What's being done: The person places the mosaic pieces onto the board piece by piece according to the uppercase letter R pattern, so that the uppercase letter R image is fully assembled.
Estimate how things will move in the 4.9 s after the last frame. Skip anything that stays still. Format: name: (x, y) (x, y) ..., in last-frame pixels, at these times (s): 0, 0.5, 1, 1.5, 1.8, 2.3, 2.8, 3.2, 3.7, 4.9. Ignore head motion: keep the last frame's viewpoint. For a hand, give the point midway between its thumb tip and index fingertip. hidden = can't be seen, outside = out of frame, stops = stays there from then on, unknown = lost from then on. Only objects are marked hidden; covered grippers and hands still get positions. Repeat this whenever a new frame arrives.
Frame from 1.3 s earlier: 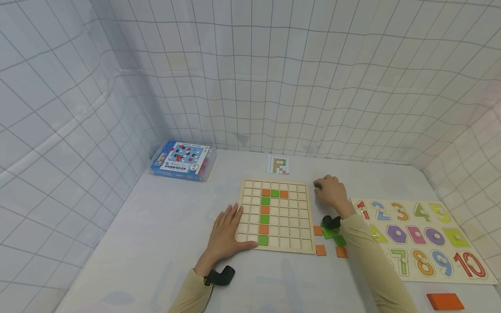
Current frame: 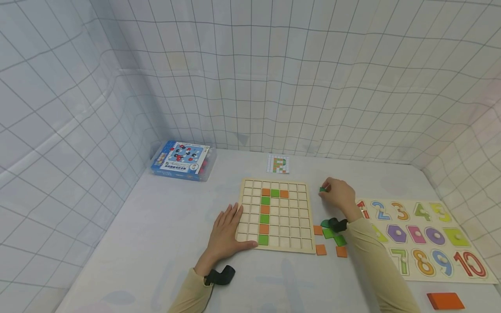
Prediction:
dark green quarter-circle tile: (323, 190) (323, 192) (320, 192) (310, 188) (301, 190) (295, 191) stops
right hand: (314, 191) (316, 194) (313, 194) (302, 191) (294, 192) (288, 193) (285, 194) (285, 194) (287, 196) (314, 197)

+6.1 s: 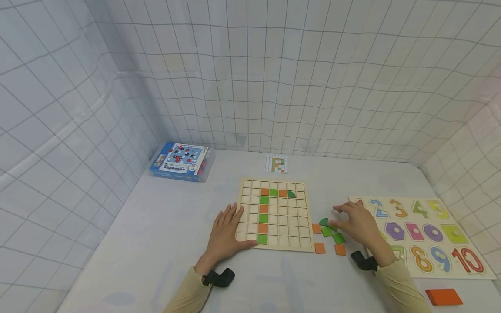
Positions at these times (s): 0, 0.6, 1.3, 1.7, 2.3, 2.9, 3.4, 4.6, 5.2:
light green square tile: (333, 225) (333, 225) (333, 225) (334, 225) (328, 214) (301, 199) (292, 202) stops
right hand: (323, 216) (324, 222) (324, 226) (324, 226) (322, 216) (295, 200) (285, 201) (285, 203) (292, 198)

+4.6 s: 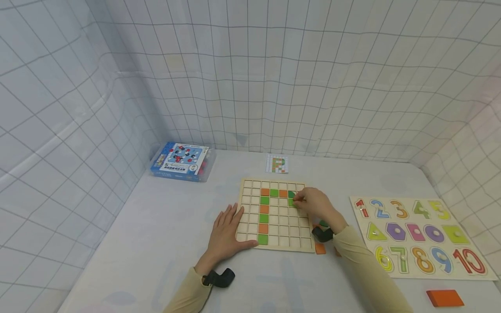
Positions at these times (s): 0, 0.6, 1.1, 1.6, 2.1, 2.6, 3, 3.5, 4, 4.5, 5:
dark green quarter-circle tile: (323, 223) (323, 223) (323, 223) (323, 223) (324, 222) (324, 222) (324, 222) (327, 223) (326, 215) (307, 206) (294, 207)
right hand: (285, 203) (292, 198) (307, 200) (312, 211) (315, 219) (316, 222) (317, 223) (322, 224) (315, 219) (300, 208) (287, 208)

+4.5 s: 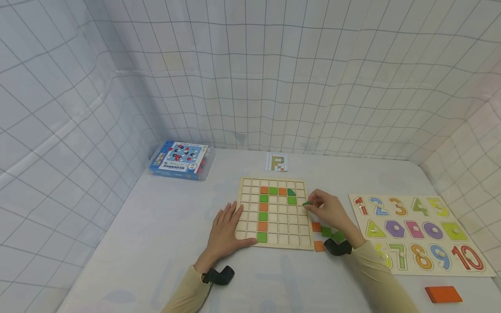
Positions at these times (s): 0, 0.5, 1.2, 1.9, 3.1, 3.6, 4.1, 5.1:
dark green quarter-circle tile: (306, 204) (293, 205) (291, 209) stops
right hand: (299, 206) (286, 206) (286, 206) (285, 208) (308, 214) (314, 227) (314, 232) (316, 235)

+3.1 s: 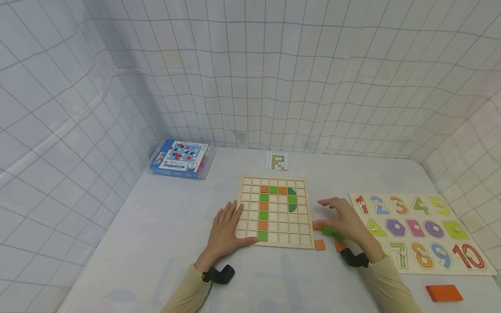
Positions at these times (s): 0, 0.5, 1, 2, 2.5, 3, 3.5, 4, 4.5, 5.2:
light green square tile: (327, 230) (327, 230) (327, 230) (329, 231) (327, 230) (307, 215) (281, 202) (273, 206) stops
right hand: (308, 213) (314, 226) (314, 231) (317, 234) (316, 231) (300, 219) (276, 204) (266, 204) stops

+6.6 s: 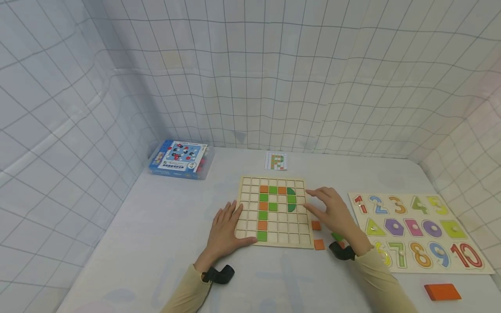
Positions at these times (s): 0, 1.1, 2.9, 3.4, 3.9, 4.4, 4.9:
orange square tile: (316, 225) (316, 225) (316, 225) (317, 226) (318, 226) (317, 221) (301, 207)
right hand: (298, 200) (309, 216) (307, 226) (309, 228) (309, 229) (309, 223) (292, 209)

